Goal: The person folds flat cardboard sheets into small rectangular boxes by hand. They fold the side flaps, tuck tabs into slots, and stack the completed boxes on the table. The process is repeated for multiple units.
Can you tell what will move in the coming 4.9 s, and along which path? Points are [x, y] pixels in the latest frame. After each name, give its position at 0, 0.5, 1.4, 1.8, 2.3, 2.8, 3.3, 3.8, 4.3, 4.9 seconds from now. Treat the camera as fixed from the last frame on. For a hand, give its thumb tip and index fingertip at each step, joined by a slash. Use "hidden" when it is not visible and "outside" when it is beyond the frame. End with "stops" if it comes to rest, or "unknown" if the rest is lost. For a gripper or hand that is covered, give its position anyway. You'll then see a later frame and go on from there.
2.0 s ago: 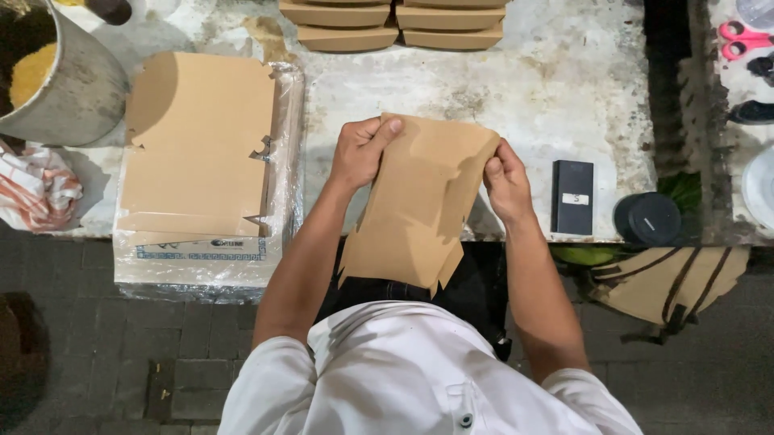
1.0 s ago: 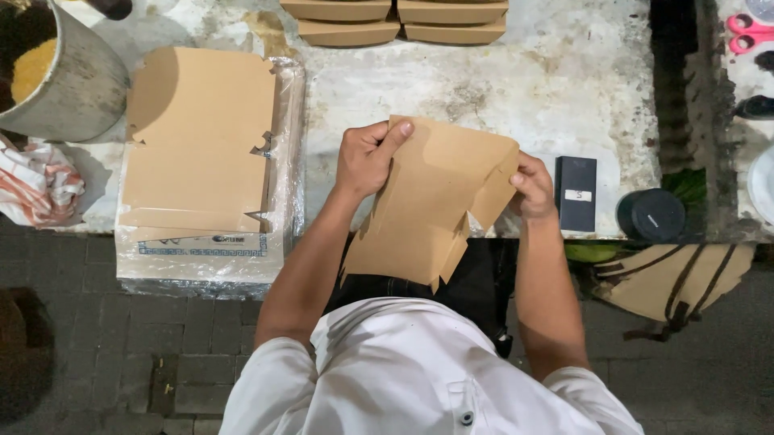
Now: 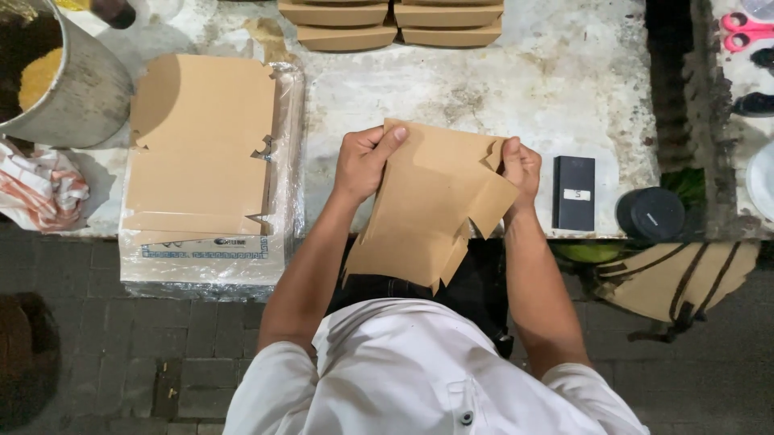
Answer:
brown cardboard box blank: [428, 203] [417, 198] [412, 200] [410, 193] [408, 198] [397, 195] [396, 204] [402, 200] [401, 193] [418, 196]
left hand: [401, 132]/[396, 161] [392, 139]/[396, 140] [367, 133]/[384, 125] [368, 117]/[383, 110] [392, 123]/[400, 119] [393, 155]/[406, 147] [385, 166]/[403, 149] [357, 202]/[359, 184] [339, 228]/[349, 200] [350, 244]/[365, 223]
right hand: [510, 139]/[497, 168] [520, 181]/[486, 135] [485, 163]/[488, 149] [474, 138]/[467, 130] [469, 139]/[461, 107] [428, 179]/[428, 145] [434, 179]/[439, 143] [452, 224]/[443, 197] [457, 266]/[446, 234] [470, 235]/[468, 231]

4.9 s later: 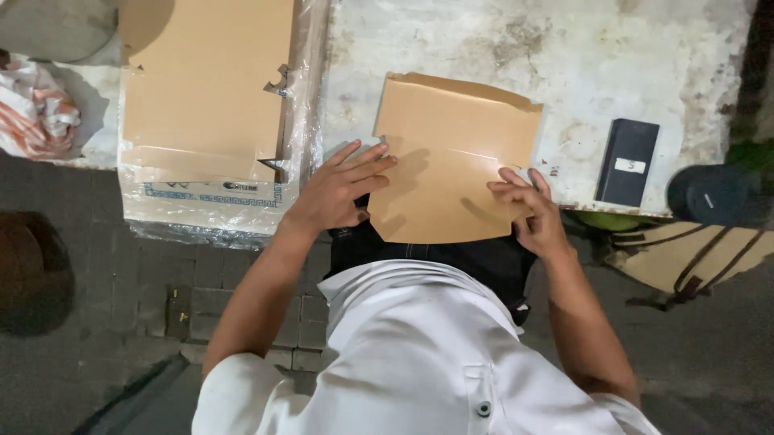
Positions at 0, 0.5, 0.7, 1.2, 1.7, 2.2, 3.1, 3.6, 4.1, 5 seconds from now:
brown cardboard box blank: [452, 157] [459, 135] [460, 130] [464, 134] [448, 134] [449, 87] [465, 98] [467, 121] [478, 105] [462, 126]
left hand: [371, 205]/[391, 183] [416, 152]/[399, 139] [414, 159]/[396, 136] [395, 177]/[395, 173] [386, 164]/[383, 144] [402, 128]/[388, 116] [390, 119]/[373, 90] [429, 133]/[401, 159] [448, 146]/[449, 118] [428, 157]/[437, 133]
right hand: [505, 206]/[502, 201] [506, 169]/[524, 176] [504, 165]/[525, 160] [502, 207]/[511, 189] [505, 178]/[507, 173] [506, 134]/[517, 133] [543, 142]/[559, 128] [507, 153]/[515, 150] [514, 167]/[598, 141] [480, 172]/[487, 154]

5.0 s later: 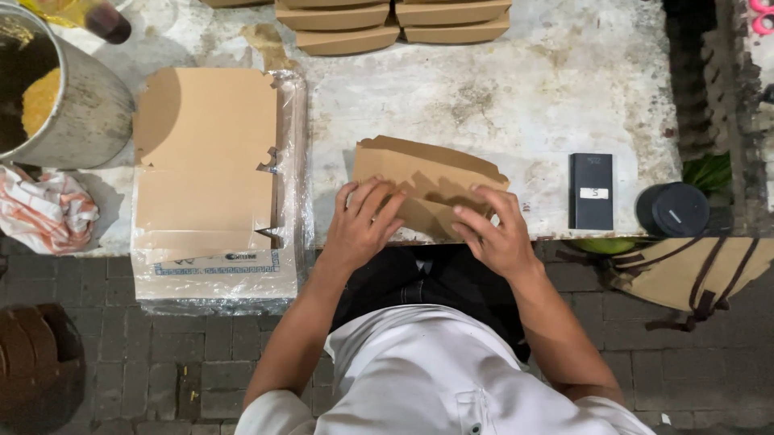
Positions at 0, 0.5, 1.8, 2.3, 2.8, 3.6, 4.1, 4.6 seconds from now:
brown cardboard box blank: [429, 184] [421, 126] [410, 115] [409, 127] [412, 131] [413, 132] [388, 156] [384, 168]
left hand: [405, 213]/[408, 192] [401, 205]/[405, 207] [399, 192]/[407, 191] [381, 200]/[383, 193] [374, 216]/[377, 212] [406, 214]/[407, 211] [413, 233]/[410, 227] [409, 239]/[410, 241]
right hand: [453, 220]/[454, 205] [461, 204]/[462, 202] [413, 219]/[406, 185] [479, 204]/[491, 172] [488, 201]/[496, 176] [433, 207]/[429, 204] [429, 226]/[427, 228] [420, 243]/[427, 250]

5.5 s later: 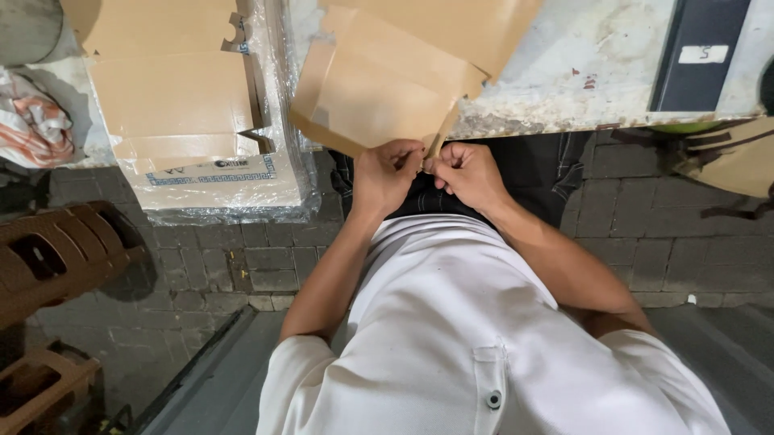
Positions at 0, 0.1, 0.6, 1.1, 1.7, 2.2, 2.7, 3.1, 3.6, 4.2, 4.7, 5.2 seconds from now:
brown cardboard box blank: [405, 54] [392, 57] [388, 57] [412, 57] [435, 34] [462, 34] [493, 29] [491, 32] [510, 35] [409, 36] [419, 38] [454, 51]
left hand: [419, 152]/[420, 147] [418, 156]/[421, 147] [432, 162]/[435, 149] [434, 169]/[440, 142] [414, 147]/[412, 142] [436, 144]/[432, 133] [431, 137]/[435, 131] [436, 139]/[441, 135] [444, 141]/[444, 137] [445, 148]/[433, 147] [433, 151]/[438, 153] [359, 125]/[376, 113]
right hand: [429, 163]/[433, 169] [430, 162]/[436, 168] [439, 166]/[442, 161] [469, 152]/[482, 135] [439, 165]/[443, 157] [464, 142]/[469, 148] [461, 141]/[459, 137] [461, 142]/[460, 135] [457, 144]/[460, 129] [433, 186]/[433, 135] [452, 160]/[450, 151] [538, 94]/[573, 54]

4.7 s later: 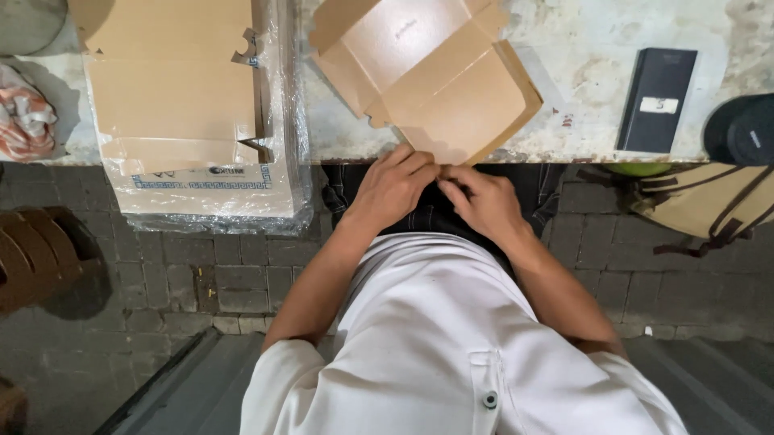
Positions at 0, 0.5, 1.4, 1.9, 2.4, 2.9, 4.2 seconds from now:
brown cardboard box blank: [426, 70] [456, 84] [444, 64] [453, 83] [533, 90] [531, 90] [551, 91]
left hand: [432, 170]/[436, 173] [365, 141]/[382, 132] [426, 163]/[426, 154] [440, 151]/[404, 133] [453, 155]/[464, 149] [459, 156]/[469, 146] [483, 156]/[477, 96]
right hand: [448, 181]/[446, 172] [526, 128]/[555, 96] [468, 156]/[466, 151] [458, 167]/[461, 164] [484, 149]/[482, 148] [490, 151]/[492, 149] [487, 156]/[510, 123]

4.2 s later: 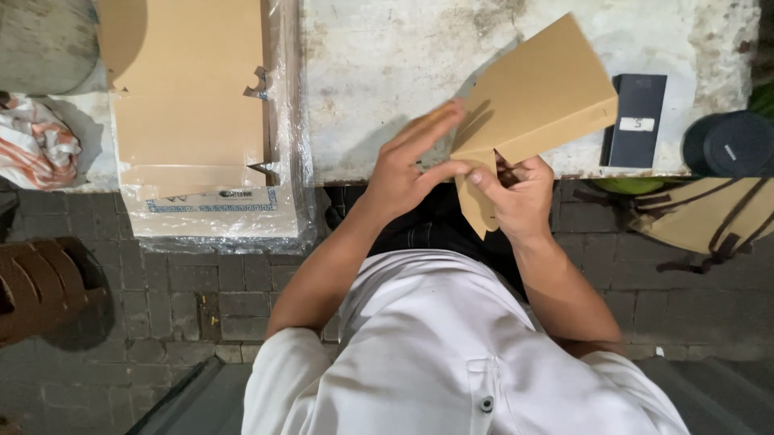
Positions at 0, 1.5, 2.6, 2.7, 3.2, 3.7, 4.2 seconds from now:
brown cardboard box blank: [530, 111] [548, 122] [533, 105] [531, 104] [473, 107] [443, 70] [449, 73]
left hand: [471, 170]/[462, 117] [474, 163]/[466, 155] [476, 165]/[475, 156] [479, 172]/[477, 151] [385, 100]/[384, 67] [391, 126]/[350, 91] [448, 157]/[444, 156]
right hand: [477, 173]/[496, 142] [509, 154]/[507, 164] [491, 170]/[492, 151] [490, 167]/[492, 147] [486, 176]/[490, 166] [489, 154]/[507, 130] [469, 160]/[474, 149]

